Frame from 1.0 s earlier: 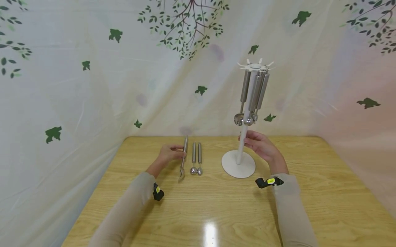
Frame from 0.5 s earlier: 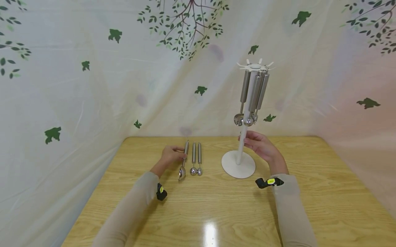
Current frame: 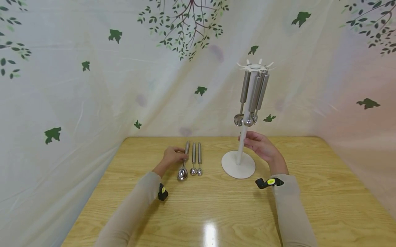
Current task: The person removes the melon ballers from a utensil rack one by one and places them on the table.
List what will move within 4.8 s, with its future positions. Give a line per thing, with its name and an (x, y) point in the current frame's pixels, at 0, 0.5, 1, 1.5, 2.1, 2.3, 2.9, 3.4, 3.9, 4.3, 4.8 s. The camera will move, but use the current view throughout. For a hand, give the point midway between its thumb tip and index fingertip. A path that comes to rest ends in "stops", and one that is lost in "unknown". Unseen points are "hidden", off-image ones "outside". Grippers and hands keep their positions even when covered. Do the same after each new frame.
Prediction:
left hand: (187, 154) (188, 153) (188, 153) (189, 144) (222, 109) (231, 103) (242, 97) (252, 95) stops

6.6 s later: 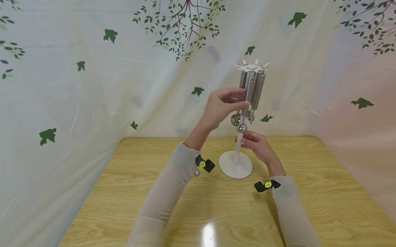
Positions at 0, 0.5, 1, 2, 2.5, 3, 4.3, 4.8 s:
round steel melon baller: (247, 102) (232, 116) (212, 129) (176, 151) (173, 157) (174, 159) stops
left hand: (247, 98) (233, 112) (213, 124) (179, 145) (174, 150) (175, 152) stops

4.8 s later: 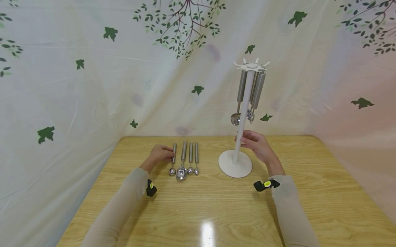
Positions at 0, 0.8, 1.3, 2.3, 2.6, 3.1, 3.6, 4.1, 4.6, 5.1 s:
round steel melon baller: (173, 159) (174, 160) (182, 154) stops
left hand: (175, 153) (175, 152) (176, 142) (226, 108) (240, 98) (250, 93) (253, 95) (254, 96) (254, 94) (257, 93)

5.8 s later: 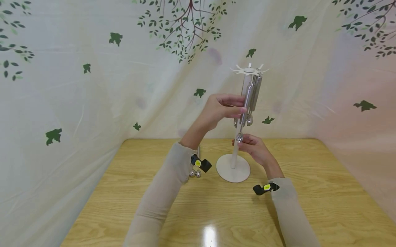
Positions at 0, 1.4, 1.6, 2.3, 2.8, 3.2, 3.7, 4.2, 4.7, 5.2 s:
oval steel melon baller: (245, 113) (184, 137) (180, 138) (167, 149) (166, 155) (166, 156) (166, 158) (168, 160) stops
left hand: (246, 105) (185, 129) (181, 131) (168, 141) (167, 147) (167, 149) (167, 150) (169, 152) stops

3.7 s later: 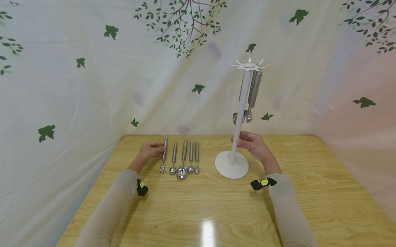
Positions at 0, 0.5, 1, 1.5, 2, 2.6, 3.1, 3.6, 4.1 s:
left hand: (166, 147) (167, 149) (169, 150) (169, 151) (168, 151) (167, 151) (167, 149) (167, 149) (168, 137)

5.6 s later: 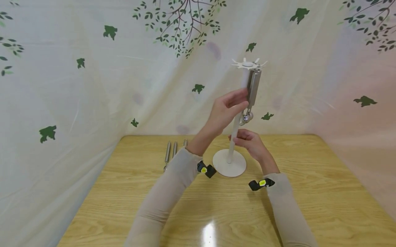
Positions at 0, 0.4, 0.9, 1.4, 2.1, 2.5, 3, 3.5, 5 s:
round steel melon baller: (252, 97) (253, 99) (256, 100) (256, 101) (257, 99) (259, 100) (253, 110) (238, 117) (171, 138)
left hand: (248, 96) (250, 93) (253, 95) (254, 94) (255, 91) (258, 92) (253, 101) (239, 109) (171, 131)

